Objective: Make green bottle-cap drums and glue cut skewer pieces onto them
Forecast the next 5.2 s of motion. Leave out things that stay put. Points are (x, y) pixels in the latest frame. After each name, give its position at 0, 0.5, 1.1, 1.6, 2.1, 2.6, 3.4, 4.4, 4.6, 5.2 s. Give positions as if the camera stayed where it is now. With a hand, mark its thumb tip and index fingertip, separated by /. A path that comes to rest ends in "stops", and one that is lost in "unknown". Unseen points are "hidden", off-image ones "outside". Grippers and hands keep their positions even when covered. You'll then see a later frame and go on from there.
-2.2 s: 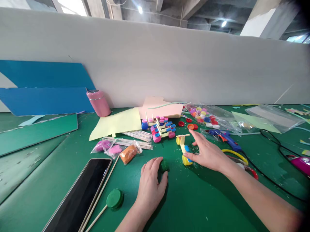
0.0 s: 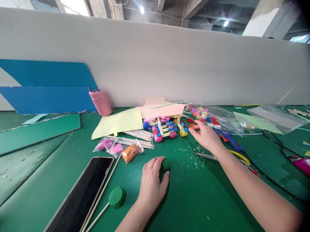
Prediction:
green bottle-cap drum: (165, 166) (172, 168) (173, 167) (181, 167) (185, 170) (181, 167) hidden hidden hidden (181, 170)
green bottle-cap drum: (117, 197) (117, 197) (120, 195) (166, 180) (169, 173) (172, 173) (171, 174) (175, 177) (174, 176) (171, 170)
left hand: (164, 171)/(165, 159) (170, 174)/(174, 162) (122, 201)/(124, 183) (171, 184)/(171, 179) (172, 185)/(169, 163) (167, 180)/(169, 167) (164, 174)/(166, 181) (151, 162)/(153, 170) (140, 156)/(143, 168) unknown
right hand: (190, 129)/(193, 121) (192, 165)/(186, 158) (176, 177)/(170, 158) (182, 170)/(177, 158) (182, 178)/(180, 161) (185, 175)/(180, 162) (172, 180)/(170, 170) (171, 186)/(169, 172) (172, 186)/(167, 169) (176, 188)/(171, 163)

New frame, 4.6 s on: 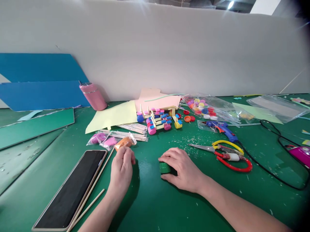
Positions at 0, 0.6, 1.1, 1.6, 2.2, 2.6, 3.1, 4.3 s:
green bottle-cap drum: (165, 168) (163, 162) stops
shorter wooden skewer: (87, 211) (87, 211) (87, 203) (129, 195) (153, 166) (156, 164) (152, 165) (145, 161)
right hand: (161, 177)/(158, 161) (165, 178)/(160, 155) (166, 176)/(161, 156) (180, 158)/(173, 150) (176, 160)/(170, 161) (176, 160)/(173, 170) (173, 162)/(177, 172) (172, 166)/(176, 155)

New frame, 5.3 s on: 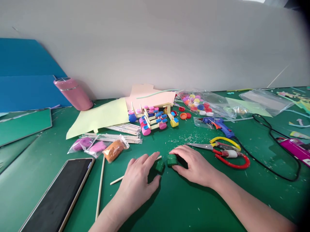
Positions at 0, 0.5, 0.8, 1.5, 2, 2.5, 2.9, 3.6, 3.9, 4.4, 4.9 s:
green bottle-cap drum: (159, 166) (157, 166) (156, 166) (152, 164) stops
shorter wooden skewer: (136, 170) (135, 170) (133, 170) (127, 170) (139, 177) (141, 179) (141, 178) (141, 177) (141, 177) (141, 177) (145, 177)
left hand: (155, 173)/(159, 155) (154, 170)/(157, 163) (153, 170)/(156, 162) (149, 168)/(150, 157) (162, 176)/(165, 170) (157, 174)/(153, 186) (153, 173)/(149, 185) (154, 172)/(149, 184) (154, 172)/(149, 184) (154, 172)/(150, 184) (158, 175)/(152, 188)
right hand: (175, 166)/(169, 156) (177, 166)/(168, 155) (177, 166)/(167, 154) (176, 168)/(167, 152) (170, 180)/(166, 172) (173, 167)/(169, 168) (177, 160)/(172, 160) (173, 167)/(167, 156) (174, 167)/(167, 156) (174, 168)/(167, 157) (191, 144)/(188, 136)

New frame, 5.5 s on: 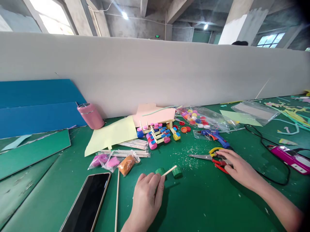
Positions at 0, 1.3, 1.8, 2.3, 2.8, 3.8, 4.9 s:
shorter wooden skewer: (154, 181) (150, 180) (152, 179) (154, 179) (154, 178) (161, 177) (165, 172)
scissors with red and yellow handles: (216, 160) (189, 195) (184, 191) (182, 194) (183, 195) (188, 195) (194, 189)
left hand: (162, 178)/(162, 189) (158, 175)/(159, 186) (158, 176)/(156, 193) (158, 178)/(157, 194) (158, 178)/(158, 192) (156, 177)/(157, 172) (143, 168)/(142, 181)
right hand: (227, 164)/(216, 155) (192, 218)/(188, 187) (186, 214)/(181, 185) (186, 210)/(187, 200) (186, 210)/(187, 203) (194, 210)/(193, 197) (195, 204)/(197, 197)

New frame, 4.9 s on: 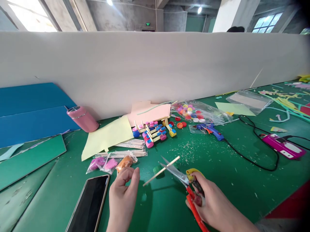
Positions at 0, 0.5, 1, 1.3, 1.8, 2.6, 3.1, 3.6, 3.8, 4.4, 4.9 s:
shorter wooden skewer: (161, 171) (150, 173) (148, 173) (149, 174) (149, 175) (150, 181) (151, 181) (152, 179) (153, 179) (154, 178) (156, 188)
scissors with red and yellow handles: (189, 184) (182, 187) (179, 186) (179, 189) (179, 190) (179, 190) (182, 194) (180, 189) (181, 190) stops
left hand: (139, 170)/(138, 183) (160, 168)/(163, 167) (158, 167)/(162, 167) (158, 170)/(161, 170) (156, 171)/(160, 170) (156, 178)/(160, 177) (158, 179)/(162, 186) (156, 179)/(159, 179) (157, 179)/(160, 180) (156, 180)/(160, 182) (164, 194)/(170, 192)
right hand: (190, 198)/(192, 192) (179, 204)/(186, 198) (178, 208)/(179, 196) (181, 212)/(181, 196) (179, 216)/(180, 199) (178, 212)/(184, 201) (185, 210)/(183, 201) (184, 212)/(179, 187) (184, 203)/(181, 191) (193, 192)/(184, 179) (188, 181)/(181, 177)

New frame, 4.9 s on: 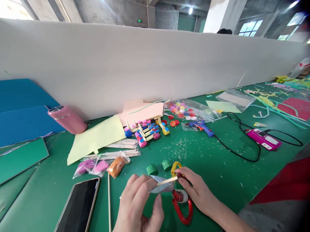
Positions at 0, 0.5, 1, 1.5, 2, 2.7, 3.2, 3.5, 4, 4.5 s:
shorter wooden skewer: (149, 188) (149, 190) (149, 190) (150, 190) (151, 195) (151, 190) (146, 178) (142, 178) (144, 178) (144, 183)
left hand: (156, 192)/(162, 190) (161, 191)/(163, 195) (165, 192)/(167, 197) (167, 193)/(169, 197) (170, 193)/(170, 196) (168, 189)/(169, 195) (151, 175)/(157, 175) (147, 175)/(150, 186) (150, 176)/(154, 181) (151, 177)/(149, 192)
right hand: (180, 178)/(174, 174) (183, 178)/(178, 179) (178, 183)/(176, 180) (183, 182)/(180, 182) (185, 206)/(179, 201) (179, 193)/(174, 176) (175, 201)/(168, 179) (176, 205)/(170, 184) (180, 208)/(174, 198) (182, 212)/(174, 194)

